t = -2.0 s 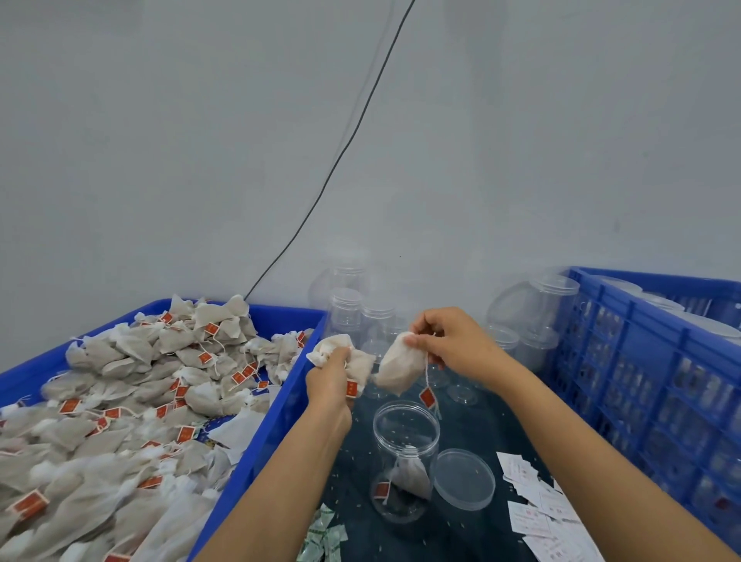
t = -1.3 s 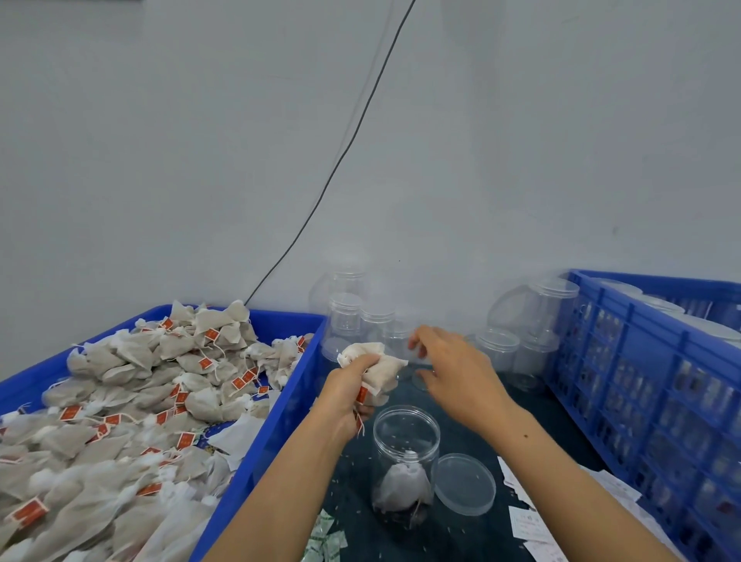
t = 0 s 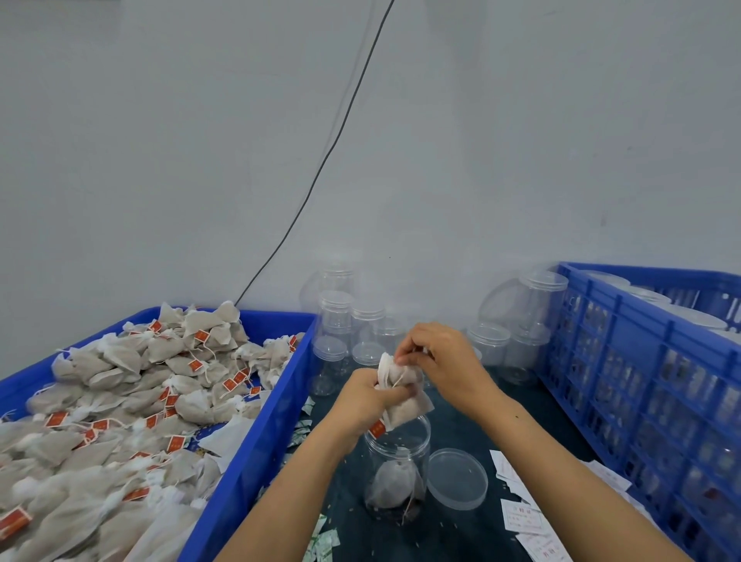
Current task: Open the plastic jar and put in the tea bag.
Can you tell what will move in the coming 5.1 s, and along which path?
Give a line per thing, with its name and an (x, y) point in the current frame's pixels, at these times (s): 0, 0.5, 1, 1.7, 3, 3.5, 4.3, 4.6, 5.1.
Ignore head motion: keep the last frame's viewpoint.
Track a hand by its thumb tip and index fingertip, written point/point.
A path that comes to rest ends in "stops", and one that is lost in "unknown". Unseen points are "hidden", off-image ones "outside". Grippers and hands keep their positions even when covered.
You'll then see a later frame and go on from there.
bunch of white tea bags: (401, 392) (392, 365) (358, 365) (353, 379) (345, 366) (392, 396) (403, 450) stops
white tea bag with red tag: hidden (423, 353) (401, 406) (385, 463) (385, 463) hidden hidden hidden hidden
white tea bag with red tag: hidden hidden hidden (409, 379) (395, 453) (394, 452) hidden hidden hidden
left hand: (417, 382)/(415, 383) (411, 366)/(404, 358) (360, 350)/(362, 356) (373, 371)/(371, 370) (339, 352)/(334, 352) (396, 385)/(392, 379) (401, 447)/(400, 430) (356, 408)/(367, 390) (330, 516)/(316, 480)
right hand: (399, 359)/(397, 365) (422, 325)/(411, 320) (401, 369)/(397, 365) (407, 353)/(409, 358) (354, 441)/(362, 422) (413, 416)/(407, 410) (423, 411)/(415, 415) (423, 430)/(390, 443) (425, 406)/(388, 413)

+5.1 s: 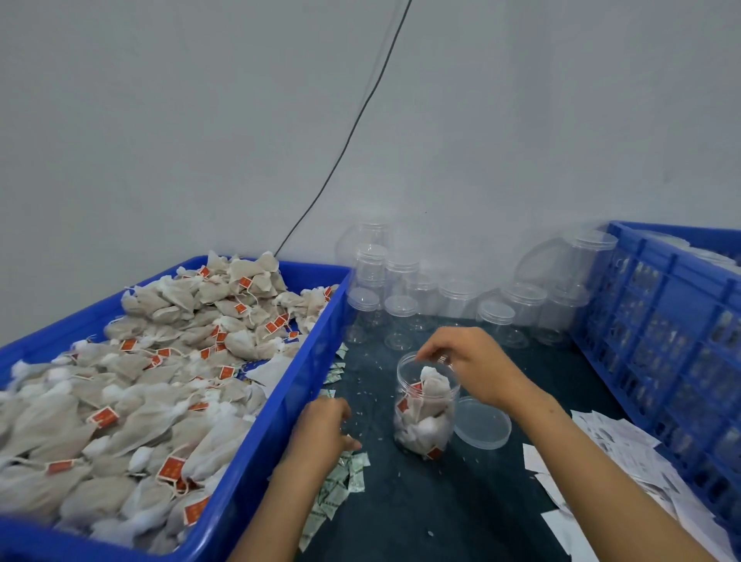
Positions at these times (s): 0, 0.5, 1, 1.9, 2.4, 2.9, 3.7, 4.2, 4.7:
clear plastic jar: (425, 408) (425, 408) (425, 408) (426, 397) (419, 394) stops
clear plastic lid: (482, 423) (482, 423) (482, 423) (482, 423) (482, 423) (482, 423) (510, 405) (464, 378) (458, 376)
white paper label: hidden (540, 460) (542, 460) (433, 344) (409, 391) (410, 399) (408, 398) (416, 401) (424, 393)
left hand: (361, 441)/(350, 412) (400, 349)/(388, 341) (419, 346)/(433, 341) (453, 433)/(412, 379) (448, 429)/(404, 369) (444, 431)/(405, 365) (437, 427)/(405, 362) (442, 431)/(415, 362) (439, 436)/(387, 348)
right hand: (455, 352)/(418, 356) (558, 393)/(529, 378) (535, 455)/(527, 444) (446, 341)/(446, 344) (418, 382)/(415, 386) (461, 438)/(480, 365) (528, 423)/(472, 360) (454, 411)/(455, 315) (436, 373)/(437, 339)

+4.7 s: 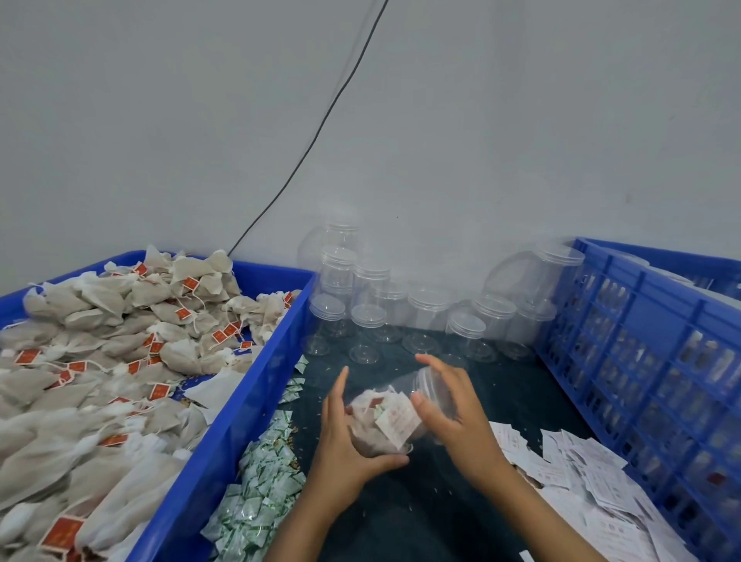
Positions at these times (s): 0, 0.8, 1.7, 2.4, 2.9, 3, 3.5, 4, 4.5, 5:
clear plastic jar: (391, 417) (398, 440) (379, 418) (380, 411) (383, 405) (379, 404) (392, 411) (391, 420) (388, 410) (449, 390)
clear plastic lid: (435, 400) (431, 389) (406, 374) (407, 373) (418, 369) (423, 371) (428, 379) (429, 385) (430, 376) (505, 350)
white paper label: (397, 419) hidden hidden hidden (379, 385) (384, 389) (403, 400) (398, 408) (396, 403) (452, 381)
left hand: (411, 468)/(354, 365) (354, 395)/(425, 450) (351, 389)/(399, 415) (353, 390)/(396, 408) (359, 388)/(394, 392) (360, 388)/(380, 381) (363, 396)/(400, 400) (365, 396)/(405, 410) (355, 393)/(399, 392) (416, 367)/(450, 373)
right hand: (410, 396)/(412, 357) (408, 401)/(387, 362) (378, 386)/(364, 345) (386, 386)/(383, 326) (405, 371)/(401, 335) (406, 361)/(406, 340) (418, 384)/(410, 336) (412, 391)/(407, 351) (407, 381)/(415, 347) (475, 346)/(482, 316)

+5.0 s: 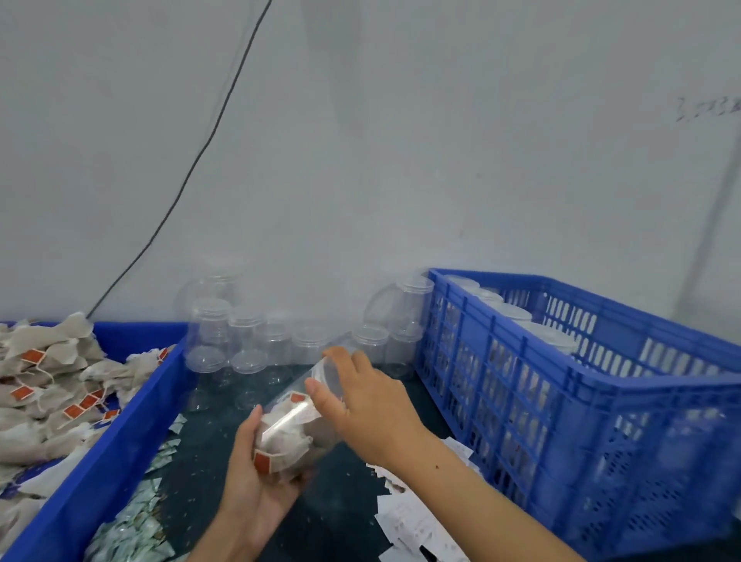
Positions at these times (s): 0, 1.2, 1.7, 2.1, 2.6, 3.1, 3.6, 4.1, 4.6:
clear plastic jar: (301, 423) (622, 331) (609, 342) (586, 368) (599, 374) hidden hidden hidden hidden
clear plastic lid: (336, 380) (644, 292) (615, 310) (590, 355) (600, 362) hidden hidden hidden hidden
white paper label: (303, 414) (612, 320) (607, 345) hidden hidden hidden hidden hidden hidden
left hand: (266, 408)/(304, 407) (602, 325)/(574, 298) (565, 330)/(566, 311) (555, 343)/(584, 352) (554, 342)/(574, 347) (489, 361)/(503, 336) (295, 385)/(304, 363) (250, 358)/(220, 341) (253, 355)/(231, 331)
right hand: (305, 382)/(322, 352) (597, 283)/(645, 244) (585, 311)/(619, 285) (564, 363)/(573, 339) (598, 353)/(575, 333) (517, 333)/(499, 324) (353, 377)/(339, 364) (253, 352)/(268, 315) (235, 345)/(264, 316)

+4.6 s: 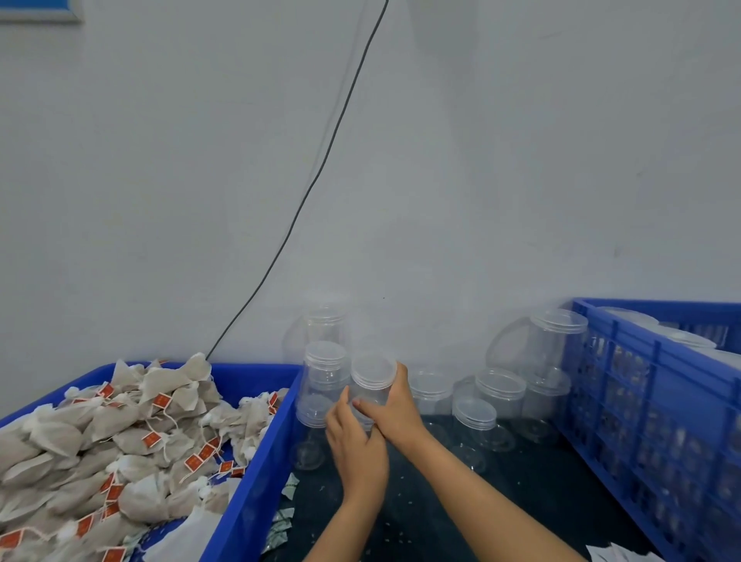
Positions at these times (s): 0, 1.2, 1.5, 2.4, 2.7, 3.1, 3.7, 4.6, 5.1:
clear plastic jar: (372, 396) outside outside outside outside outside outside outside outside
clear plastic lid: (374, 371) outside outside outside outside outside outside outside outside
left hand: (372, 414)/(345, 382) outside outside/(411, 533) outside/(418, 552) outside/(406, 548) outside/(396, 545) outside (271, 459)/(262, 441) outside
right hand: (352, 401)/(380, 363) (437, 558)/(420, 526) (444, 560)/(449, 505) outside/(463, 486) outside/(447, 504) outside/(464, 505) outside (290, 497)/(261, 473) outside/(146, 557)

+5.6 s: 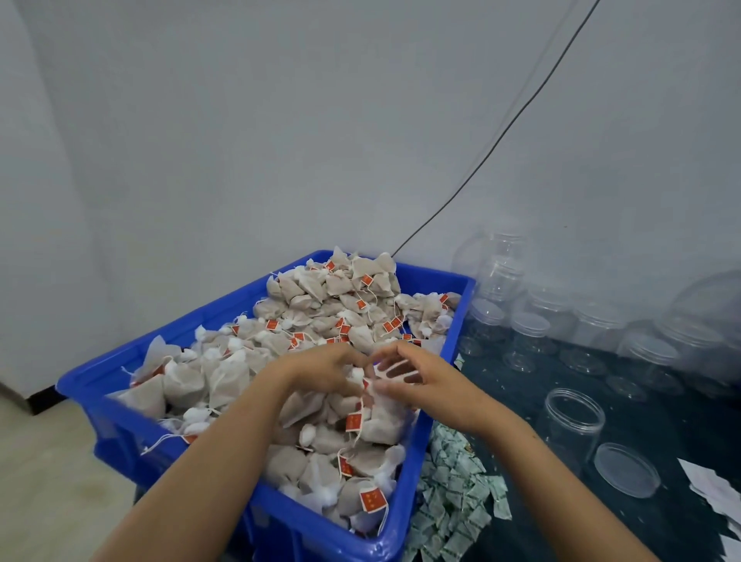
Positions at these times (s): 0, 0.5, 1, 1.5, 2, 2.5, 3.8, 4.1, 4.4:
bunch of white tea bags: (380, 411) (369, 421) (376, 360) (393, 351) (376, 377) (442, 337) (693, 397) (646, 374) (634, 378)
white tea bag with red tag: hidden hidden hidden hidden hidden (354, 393) (587, 394) (575, 404) (568, 442)
left hand: (375, 397)/(380, 386) (360, 372)/(366, 372) (362, 340)/(368, 338) (337, 397)/(332, 386) (367, 330)/(371, 325) (353, 399)/(339, 387) (592, 363)/(573, 361) (579, 387)/(563, 383) (586, 395)/(572, 378)
right hand: (369, 386)/(365, 361) (366, 447)/(354, 413) (365, 347)/(357, 348) (383, 337)/(395, 323) (363, 361)/(360, 358) (436, 323)/(436, 316) (693, 380)/(681, 371) (646, 359)/(641, 352) (630, 364)/(626, 359)

